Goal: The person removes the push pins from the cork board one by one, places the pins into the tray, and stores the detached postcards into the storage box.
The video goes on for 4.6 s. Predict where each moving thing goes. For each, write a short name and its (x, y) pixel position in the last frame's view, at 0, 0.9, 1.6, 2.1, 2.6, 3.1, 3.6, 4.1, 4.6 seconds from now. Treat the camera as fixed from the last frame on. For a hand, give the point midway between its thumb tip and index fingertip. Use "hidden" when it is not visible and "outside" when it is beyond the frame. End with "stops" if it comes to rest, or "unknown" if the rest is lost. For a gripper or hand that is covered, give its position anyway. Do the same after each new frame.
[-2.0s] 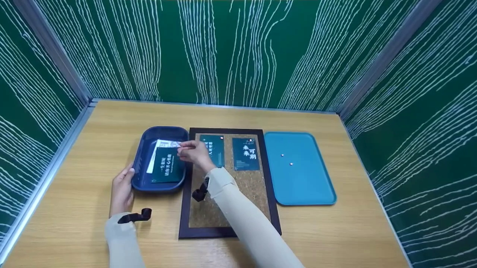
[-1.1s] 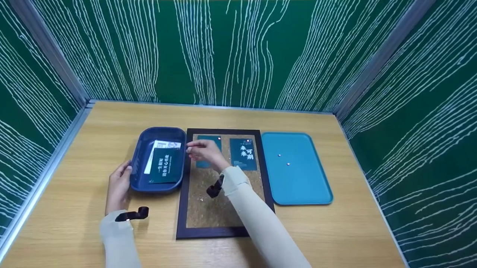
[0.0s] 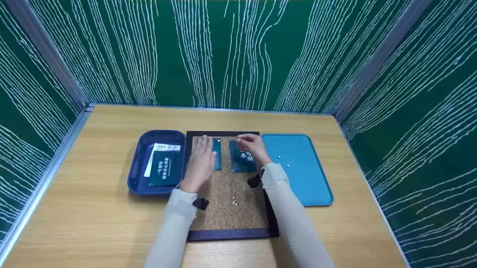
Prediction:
left hand: (223, 143) (257, 156) (256, 161) stops
right hand: (247, 137) (260, 138) (259, 139) stops

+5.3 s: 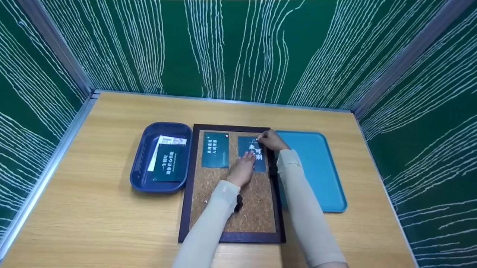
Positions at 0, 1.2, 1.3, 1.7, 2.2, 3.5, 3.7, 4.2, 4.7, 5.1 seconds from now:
small silver push pin: (257, 139) (260, 139) (260, 139) (262, 139) (267, 138) (295, 147) (297, 148) (299, 152) (300, 155) (297, 161)
right hand: (268, 138) (270, 138) (270, 138) (271, 137) (277, 137) (307, 146) (309, 148) (310, 151) stops

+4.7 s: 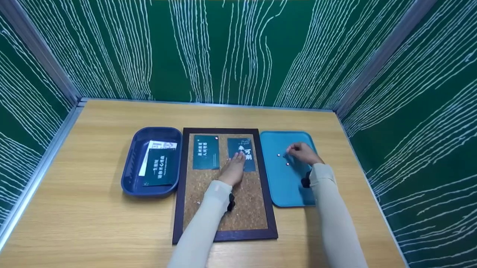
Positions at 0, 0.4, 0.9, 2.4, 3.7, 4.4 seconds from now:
right hand: (297, 150) (298, 149) (299, 147) (274, 138) (264, 142) (264, 142)

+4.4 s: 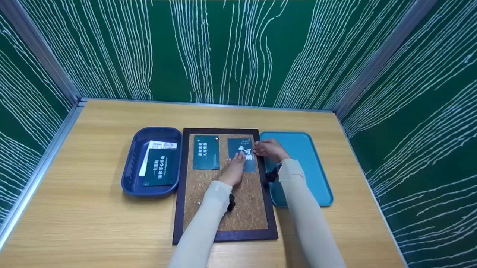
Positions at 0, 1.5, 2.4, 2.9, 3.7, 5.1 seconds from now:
left hand: (253, 159) (253, 158) (254, 159) (255, 156) (225, 136) (133, 151)

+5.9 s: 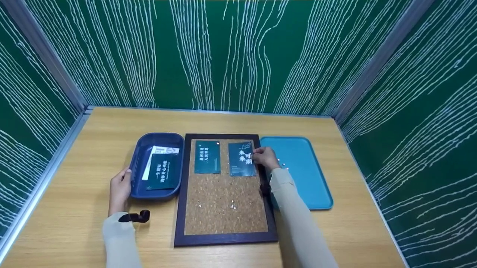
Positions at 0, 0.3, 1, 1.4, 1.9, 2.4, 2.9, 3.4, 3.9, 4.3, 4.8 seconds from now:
teal postcard with four large white characters: (241, 159) (242, 159) (242, 159) (242, 159) (242, 159) (241, 157) (237, 152) (228, 149) (219, 147) (211, 147) (202, 148)
right hand: (261, 154) (262, 153) (262, 153) (262, 153) (263, 152) (262, 149) (259, 146) (250, 142) (241, 140) (234, 140) (226, 141)

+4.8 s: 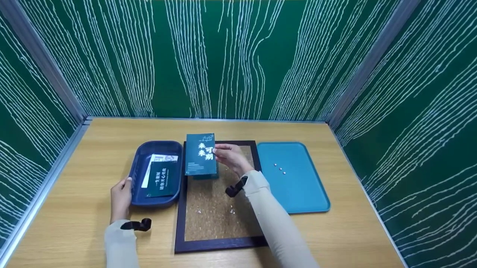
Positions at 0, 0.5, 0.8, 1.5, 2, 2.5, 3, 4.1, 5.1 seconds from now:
teal postcard with four large white characters: (200, 154) (189, 156) (184, 157) (173, 160) (166, 162) (163, 164) (161, 164) (159, 166) (161, 178)
right hand: (223, 147) (212, 148) (208, 150) (196, 153) (190, 155) (186, 156) (184, 157) stops

